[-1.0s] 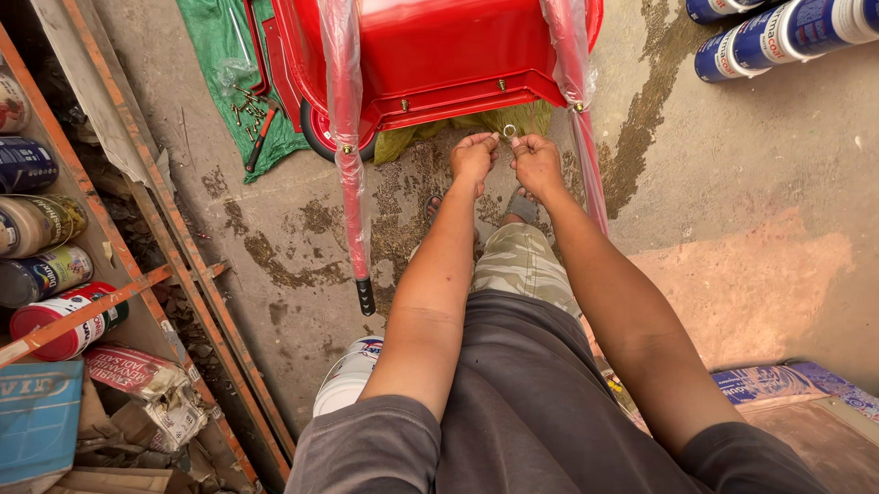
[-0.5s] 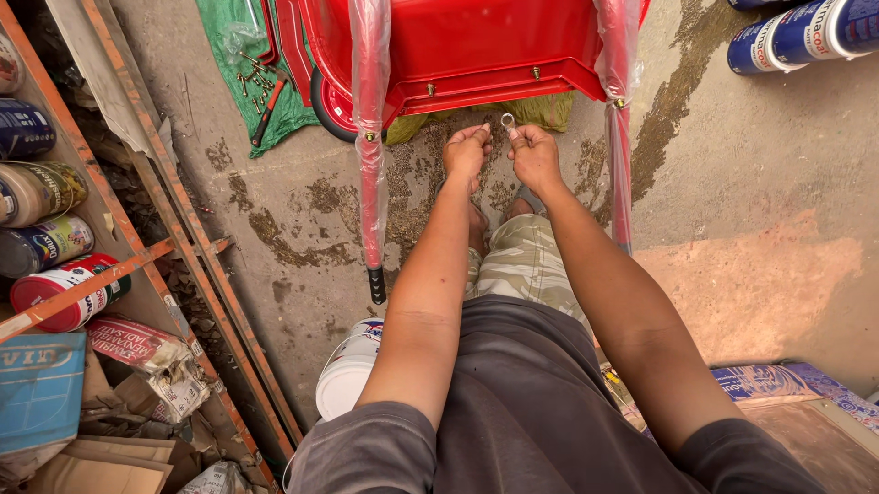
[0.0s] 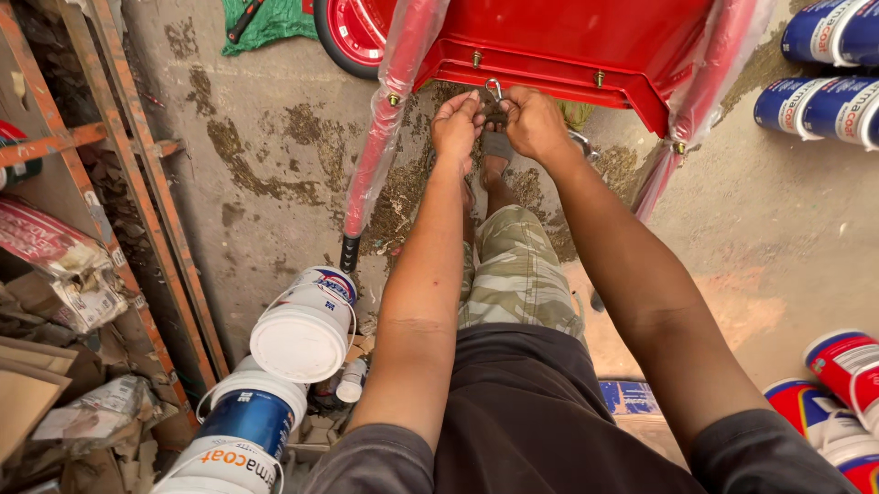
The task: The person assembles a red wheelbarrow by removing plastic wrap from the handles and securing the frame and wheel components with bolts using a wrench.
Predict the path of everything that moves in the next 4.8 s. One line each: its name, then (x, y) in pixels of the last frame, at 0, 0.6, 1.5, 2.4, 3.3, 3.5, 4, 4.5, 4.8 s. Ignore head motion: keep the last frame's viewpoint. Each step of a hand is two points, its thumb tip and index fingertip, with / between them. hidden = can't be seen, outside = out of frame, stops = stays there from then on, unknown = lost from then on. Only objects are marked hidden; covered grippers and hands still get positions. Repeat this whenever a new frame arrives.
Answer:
silver ring wrench: (500, 99) (567, 49) (531, 85) (566, 19) (567, 14) (568, 10) (565, 49) (568, 42) (570, 67)
left hand: (479, 100)/(478, 97) (486, 81)/(483, 71) (482, 71)/(477, 64) (486, 67)/(477, 58) (485, 66)/(474, 57) (486, 67)/(478, 58) (483, 69)/(476, 62) (480, 61)/(478, 65) (482, 69)/(477, 72)
right hand: (506, 110)/(506, 119) (495, 71)/(506, 78) (486, 78)/(483, 83) (500, 68)/(515, 74) (516, 66)/(511, 74) (513, 69)/(513, 68) (507, 78)/(502, 73) (502, 73)/(506, 75) (494, 80)/(504, 84)

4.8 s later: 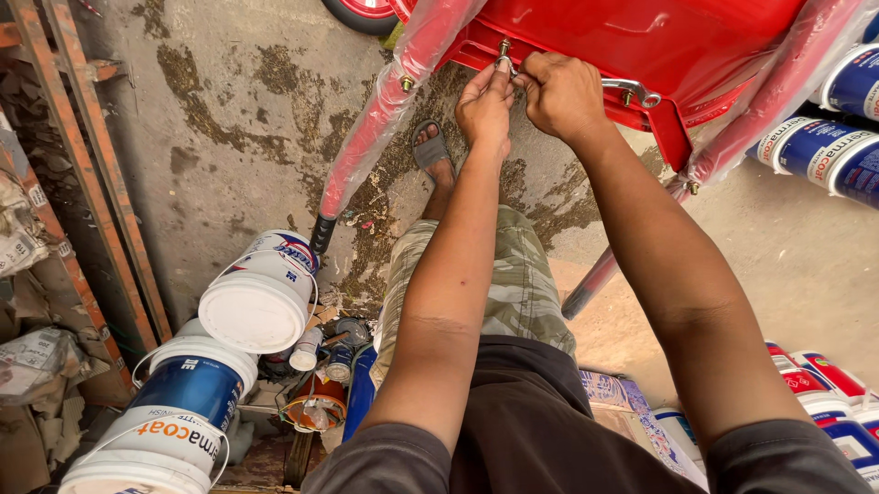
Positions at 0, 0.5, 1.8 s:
silver ring wrench: (606, 82) (580, 105) (618, 112)
left hand: (508, 64)/(500, 64) (586, 111)/(577, 102) (618, 117)/(609, 106)
right hand: (520, 80)/(530, 86) (582, 126)/(578, 121) (623, 123)/(615, 137)

